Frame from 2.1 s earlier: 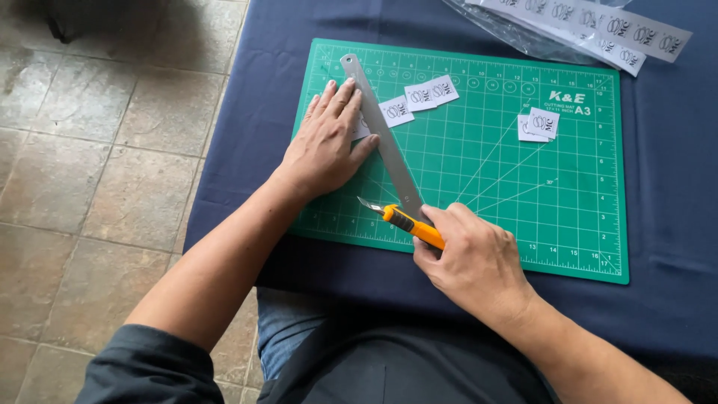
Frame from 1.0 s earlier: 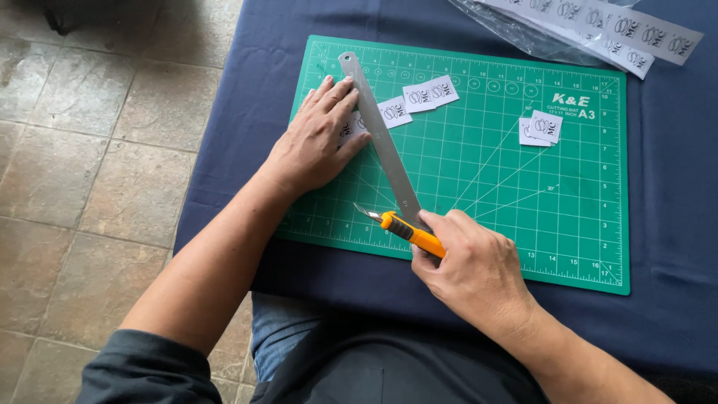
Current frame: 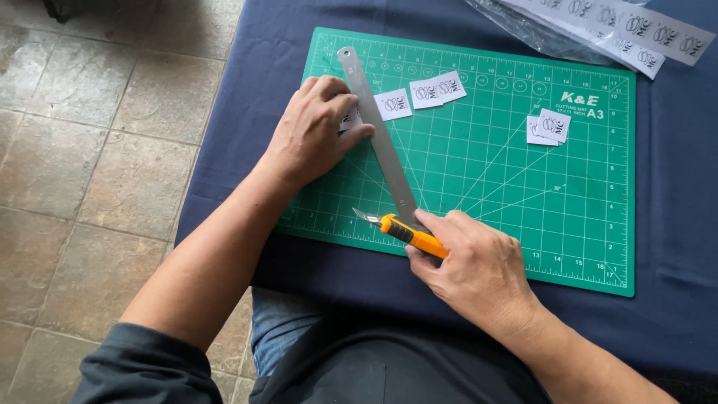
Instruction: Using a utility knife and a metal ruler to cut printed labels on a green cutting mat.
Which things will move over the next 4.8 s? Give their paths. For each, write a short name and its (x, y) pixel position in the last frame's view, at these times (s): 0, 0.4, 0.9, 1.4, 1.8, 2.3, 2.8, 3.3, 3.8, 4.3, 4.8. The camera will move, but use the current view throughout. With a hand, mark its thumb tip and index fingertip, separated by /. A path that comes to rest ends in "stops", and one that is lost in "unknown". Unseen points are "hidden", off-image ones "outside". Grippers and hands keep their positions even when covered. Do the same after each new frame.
orange utility knife: (408, 235) (408, 234) (406, 235) (407, 235) (407, 234) (407, 233) (407, 232) (418, 145) (400, 126) (392, 123) (395, 138)
left hand: (373, 131)/(354, 109) (373, 127)/(361, 97) (373, 127)/(361, 95) (374, 127)/(362, 93) (374, 126)/(362, 94) (374, 127)/(362, 94) (375, 127)/(361, 94) (373, 129)/(358, 102) (379, 146)/(355, 104) (384, 152)/(351, 112) (389, 151)/(354, 109)
right hand: (413, 250)/(420, 212) (411, 250)/(420, 211) (417, 247)/(420, 212) (416, 246)/(420, 211) (417, 246)/(420, 211) (418, 246)/(421, 211) (418, 246)/(420, 211) (422, 174)/(422, 121) (407, 150)/(399, 105) (401, 146)/(390, 102) (407, 163)/(395, 121)

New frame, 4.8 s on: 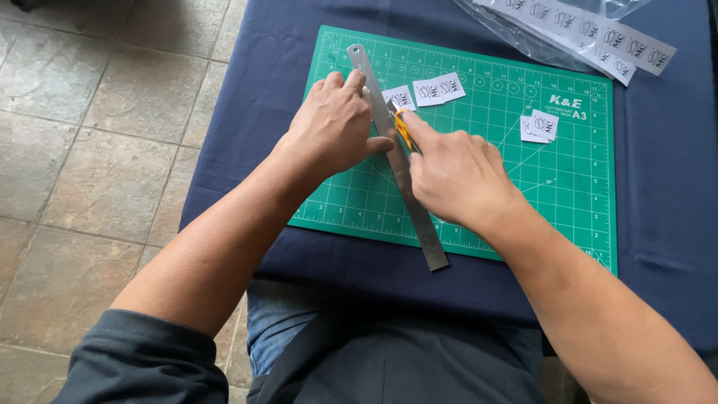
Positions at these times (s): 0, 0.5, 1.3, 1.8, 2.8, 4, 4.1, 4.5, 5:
orange utility knife: (406, 132) (427, 151) (386, 223) (385, 224) (385, 222) (374, 126) (374, 126) (386, 152) (398, 200)
metal ruler: (396, 155) (396, 157) (372, 165) (373, 164) (375, 164) (371, 165) stops
left hand: (394, 146)/(359, 105) (383, 143)/(360, 103) (356, 137)/(344, 115) (356, 137)/(345, 113) (357, 137)/(346, 112) (356, 139)/(344, 116) (356, 139)/(345, 115) (357, 138)/(346, 113) (335, 131)/(328, 114)
right hand: (419, 156)/(404, 116) (432, 181)/(439, 147) (384, 239)/(396, 203) (384, 240)/(395, 203) (389, 238)/(397, 201) (383, 147)/(372, 109) (384, 149)/(372, 111) (398, 176)/(384, 136) (402, 226)/(411, 194)

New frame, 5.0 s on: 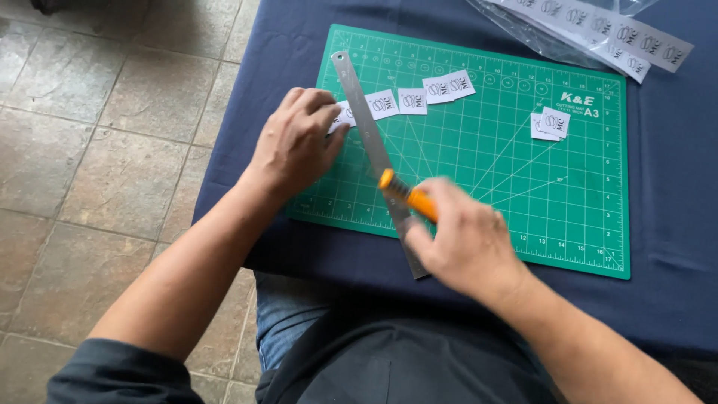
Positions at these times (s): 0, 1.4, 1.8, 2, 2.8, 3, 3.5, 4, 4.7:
orange utility knife: (408, 195) (365, 234) (366, 233) (365, 233) (365, 232) (392, 168) (364, 130) (357, 127) (364, 153)
metal ruler: (379, 162) (351, 165) stops
right hand: (412, 221)/(421, 190) (365, 250)/(378, 206) (363, 250)/(378, 207) (362, 249)/(379, 207) (366, 247)/(379, 205) (390, 192)/(390, 158) (372, 155)/(362, 114) (366, 151)/(355, 111) (374, 180)/(365, 141)

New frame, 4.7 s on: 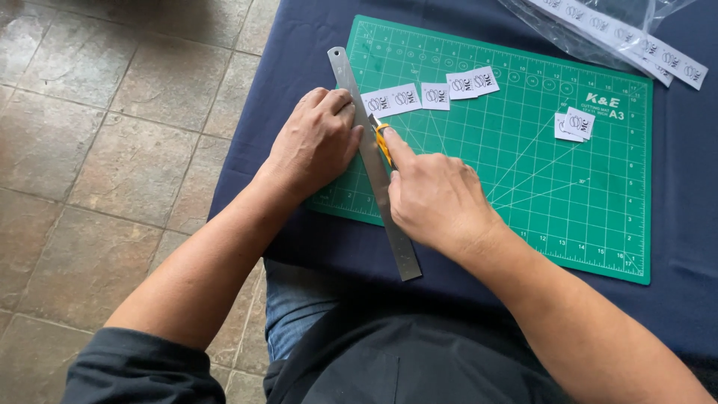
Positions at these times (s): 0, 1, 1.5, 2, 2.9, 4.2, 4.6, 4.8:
orange utility knife: (387, 148) (424, 179) (382, 119) (378, 122) (499, 158) (446, 198) (411, 231) (415, 233)
white printed MC label: (435, 97) (435, 97) (435, 97) (435, 97) (435, 98) (467, 96) stops
white printed MC label: (405, 98) (405, 98) (405, 98) (405, 98) (413, 102) (457, 99) stops
white printed MC label: (376, 104) (376, 104) (376, 104) (376, 104) (396, 107) (429, 105) stops
left hand: (361, 130)/(353, 113) (351, 123)/(344, 103) (360, 138)/(348, 119) (361, 137)/(347, 120) (411, 163)/(395, 114) (381, 99)/(390, 73) (343, 119)/(333, 98) (340, 117)/(334, 95)
right hand: (397, 176)/(388, 136) (424, 202)/(429, 167) (391, 143)/(382, 105) (387, 145)/(379, 109) (497, 182)/(509, 137) (423, 224)/(443, 202) (407, 247)/(427, 220) (409, 247)/(427, 225)

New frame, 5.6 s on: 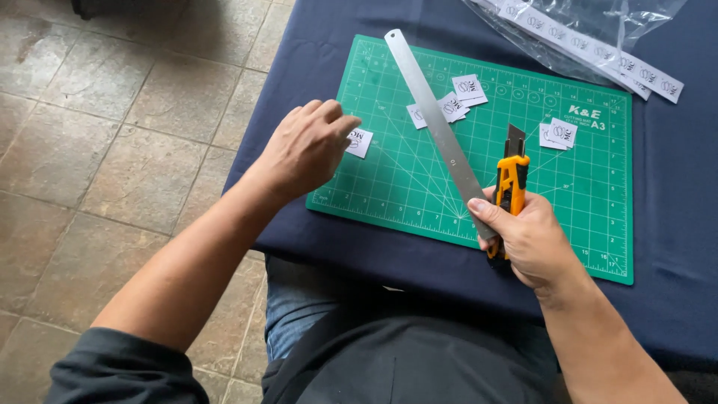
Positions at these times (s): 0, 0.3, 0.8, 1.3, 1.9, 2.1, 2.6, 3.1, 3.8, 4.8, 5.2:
orange utility knife: (508, 191) (505, 189) (497, 190) (482, 191) (404, 259) stops
metal ruler: (442, 134) (437, 134) (433, 135) (423, 137) (383, 163) stops
white printed label (end of strip): (358, 141) (359, 137) (363, 139) (370, 131) stops
left hand: (347, 147)/(356, 128) (364, 144)/(359, 120) (360, 149)/(357, 132) (349, 135)/(347, 120) (366, 140)/(361, 128) (373, 150)/(362, 136) (355, 139)/(355, 121) (379, 157)/(367, 133) stops
right hand: (468, 202)/(473, 202) (465, 199)/(469, 199) (461, 200)/(464, 199) (444, 220)/(456, 180) (408, 269)/(414, 211) (405, 270)/(414, 217) (404, 270)/(416, 219) (398, 270)/(414, 219) stops

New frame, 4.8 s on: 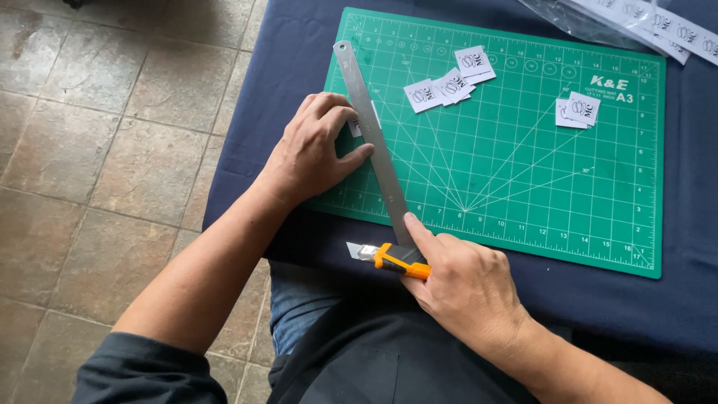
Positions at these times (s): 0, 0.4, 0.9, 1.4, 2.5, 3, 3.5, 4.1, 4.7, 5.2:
orange utility knife: (402, 263) (402, 263) (406, 261) (406, 262) (405, 260) (413, 250) (400, 132) (385, 129) (396, 157) (499, 164)
left hand: (371, 149)/(354, 122) (368, 146)/(356, 120) (370, 148)/(357, 120) (371, 149)/(355, 119) (371, 149)/(357, 119) (371, 149)/(357, 121) (376, 162)/(352, 132) (378, 166)/(351, 133) (382, 166)/(354, 126) (413, 172)/(382, 123)
right hand: (396, 268)/(410, 215) (398, 268)/(413, 215) (400, 268)/(414, 214) (405, 267)/(414, 213) (407, 267)/(414, 213) (412, 260)/(415, 212) (406, 155)/(395, 109) (393, 149)/(382, 108) (407, 186)/(395, 139) (494, 189)/(500, 127)

